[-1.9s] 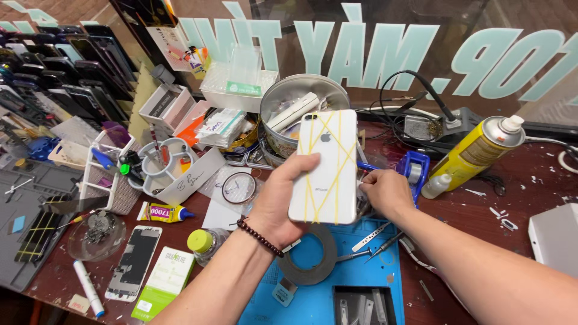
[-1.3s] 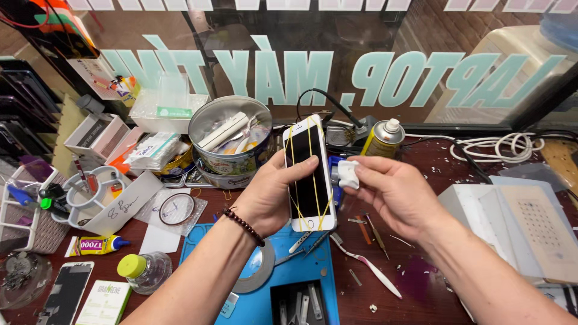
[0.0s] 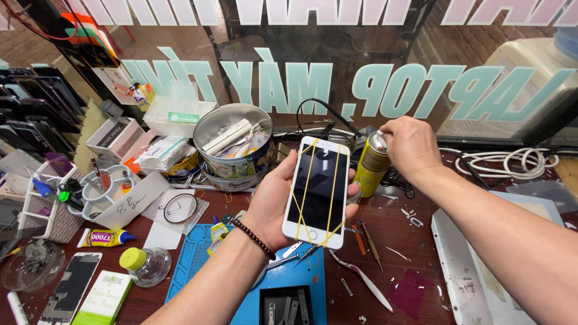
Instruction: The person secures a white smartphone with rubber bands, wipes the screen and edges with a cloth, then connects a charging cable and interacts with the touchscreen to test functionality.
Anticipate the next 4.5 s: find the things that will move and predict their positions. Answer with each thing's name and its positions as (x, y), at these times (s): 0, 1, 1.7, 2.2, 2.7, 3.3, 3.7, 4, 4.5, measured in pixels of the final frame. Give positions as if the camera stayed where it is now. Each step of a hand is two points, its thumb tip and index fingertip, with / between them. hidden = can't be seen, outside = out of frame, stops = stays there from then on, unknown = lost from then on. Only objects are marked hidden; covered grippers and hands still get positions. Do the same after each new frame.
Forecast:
white smartphone with yellow rubber bands: (319, 191) (350, 211) (368, 205) (381, 202) (377, 195) (380, 206) (386, 212) (406, 230) (411, 236)
small white cloth: (383, 138) (357, 179) (359, 196) (396, 185) (397, 191) (414, 198) (434, 188) (435, 161) (435, 166)
left hand: (297, 149)/(344, 157) (354, 158)/(390, 178) (372, 152)/(401, 174) (376, 149)/(403, 170) (377, 142)/(413, 169) (383, 149)/(427, 181) (377, 151)/(435, 185) (405, 162)/(460, 202) (429, 170)/(466, 214)
right hand: (384, 130)/(382, 127) (361, 171)/(360, 166) (373, 192)/(370, 187) (395, 186)/(394, 180) (394, 189)/(394, 185) (416, 198)/(417, 199) (441, 186)/(442, 178) (445, 163)/(435, 158) (453, 156)/(437, 154)

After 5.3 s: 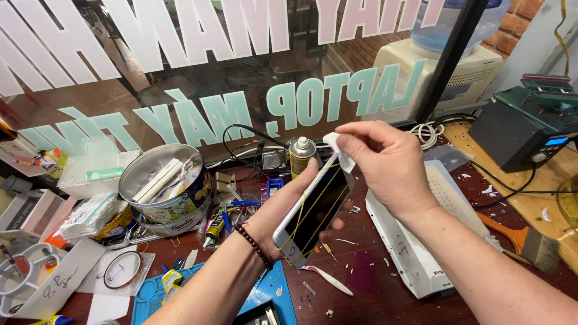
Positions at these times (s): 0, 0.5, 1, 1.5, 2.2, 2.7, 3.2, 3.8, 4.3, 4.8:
white smartphone with yellow rubber bands: (315, 209) (311, 208) (311, 201) (306, 210) (301, 188) (294, 195) (281, 186) (285, 189) (289, 172) (312, 173)
small white cloth: (340, 151) (341, 156) (349, 158) (326, 169) (287, 200) (304, 180) (283, 205) (311, 188) (326, 182) (327, 167)
left hand: (310, 159)/(345, 188) (322, 166)/(336, 168) (314, 167)/(330, 158) (316, 171)/(326, 179) (304, 154)/(314, 171) (298, 164)/(312, 170) (276, 164)/(305, 172) (266, 171)/(286, 161) (261, 147)/(298, 146) (293, 150)/(309, 144)
right hand: (342, 142)/(338, 137) (351, 151)/(347, 145) (356, 146)/(345, 141) (333, 167)/(323, 156) (291, 196)/(282, 189) (309, 175)/(302, 170) (282, 191)/(283, 184) (312, 182)/(312, 177) (331, 175)/(327, 173) (333, 160)/(332, 159)

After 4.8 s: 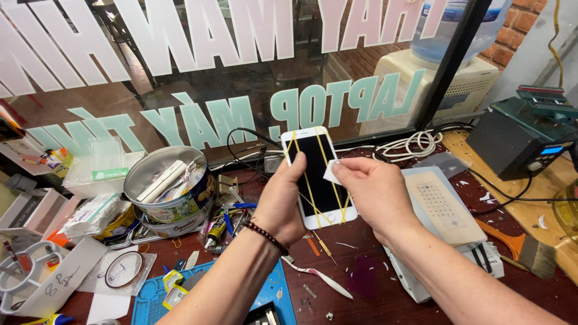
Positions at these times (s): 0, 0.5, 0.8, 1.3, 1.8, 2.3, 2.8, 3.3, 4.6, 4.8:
white smartphone with yellow rubber bands: (318, 177) (323, 188) (313, 187) (316, 199) (317, 199) (320, 205) (316, 211) (314, 219) (303, 217) (306, 220)
small white cloth: (332, 172) (332, 155) (334, 150) (316, 165) (319, 163) (318, 164) (319, 173) (325, 171) (312, 193) (326, 180)
left hand: (300, 155)/(316, 149) (305, 164)/(320, 156) (296, 166)/(313, 167) (294, 161)/(316, 172) (299, 162)/(321, 174) (301, 164)/(322, 178) (304, 172)/(318, 182) (313, 188)/(321, 199) (321, 182)/(327, 206) (318, 186)/(326, 211)
right hand: (338, 165)/(337, 164) (334, 158)/(332, 161) (338, 142)/(343, 134) (320, 164)/(321, 162) (321, 160)/(324, 157) (320, 166)/(323, 166) (322, 169)/(326, 165) (330, 170)/(331, 172) (324, 194)/(315, 182) (335, 175)/(329, 168)

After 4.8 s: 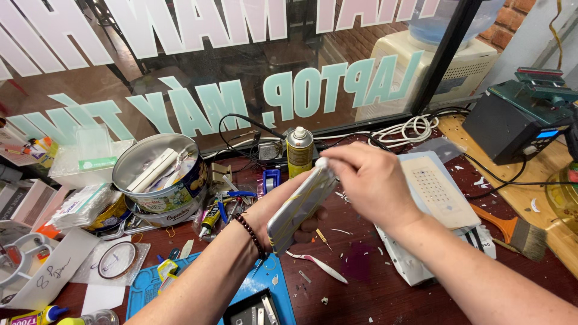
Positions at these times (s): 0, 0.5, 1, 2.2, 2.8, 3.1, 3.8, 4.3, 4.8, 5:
white smartphone with yellow rubber bands: (302, 206) (300, 207) (301, 209) (290, 214) (297, 214) (277, 168) (310, 157) (306, 159) (278, 174) (272, 175)
small white cloth: (322, 164) (316, 168) (330, 147) (287, 185) (309, 165) (362, 166) (349, 195) (345, 203) (333, 201) (311, 164)
left hand: (314, 171)/(322, 196) (313, 163)/(322, 191) (305, 174)/(325, 194) (308, 176)/(317, 199) (298, 166)/(324, 195) (246, 128)/(300, 130) (294, 186)/(305, 172) (290, 185)/(292, 181) (253, 139)/(291, 139) (246, 148)/(280, 154)
right hand: (332, 160)/(325, 152) (323, 162)/(316, 156) (343, 148)/(339, 141) (298, 178)/(297, 175) (316, 160)/(318, 160) (364, 155)/(352, 147) (333, 161)/(316, 174) (332, 175)/(318, 183) (317, 169)/(308, 186) (319, 155)/(310, 140)

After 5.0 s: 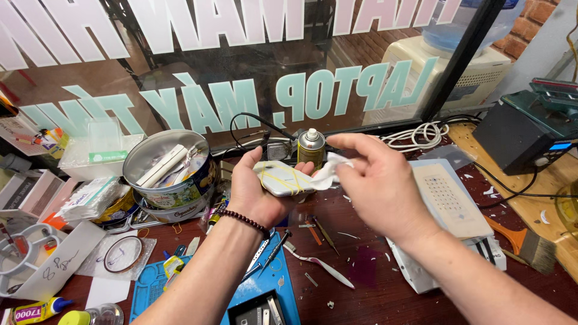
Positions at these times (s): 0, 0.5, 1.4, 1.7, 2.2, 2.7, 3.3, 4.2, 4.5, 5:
white smartphone with yellow rubber bands: (284, 178) (264, 184) (98, 242) outside outside outside outside outside outside outside
small white cloth: (330, 170) (304, 164) (105, 153) outside outside hidden hidden hidden hidden hidden
left hand: (261, 149)/(293, 156) (254, 164)/(285, 164) (98, 229)/(107, 215) outside outside outside outside outside outside outside
right hand: (339, 160)/(330, 145) (302, 159)/(299, 153) (102, 151)/(107, 158) outside outside outside outside outside outside outside

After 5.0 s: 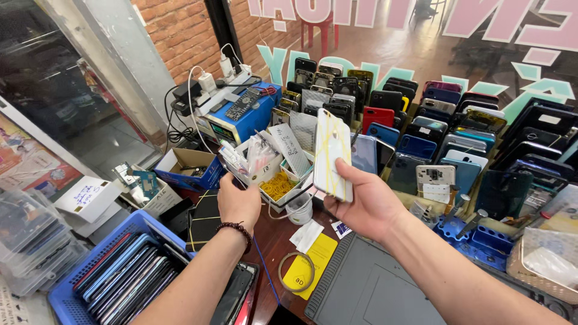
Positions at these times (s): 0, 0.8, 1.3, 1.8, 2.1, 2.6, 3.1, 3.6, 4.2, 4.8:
white smartphone with yellow rubber bands: (333, 156) (462, 174) (414, 186) (435, 189) (508, 231) outside (522, 229) (510, 224) (504, 222) (504, 220)
black multi-head charging cable: (237, 181) (383, 182) (382, 149) (424, 151) (432, 166) (469, 228) (467, 247) (450, 203) (446, 203) (437, 202)
left hand: (266, 183)/(263, 187) (399, 167)/(403, 172) (405, 161)/(399, 166) (444, 181)/(428, 182) (435, 175)/(437, 194) (476, 239)/(462, 250) (475, 255)/(471, 264) (485, 232)/(473, 208) (484, 236)/(468, 214) (458, 222)/(460, 215)
right hand: (341, 161)/(328, 161) (479, 178)/(457, 167) (480, 211)/(475, 198) (403, 225)/(456, 193) (500, 246)/(479, 227) outside/(559, 218) (553, 212)/(486, 197) (536, 210)/(489, 208) (522, 214)/(483, 214) (525, 210)/(474, 202)

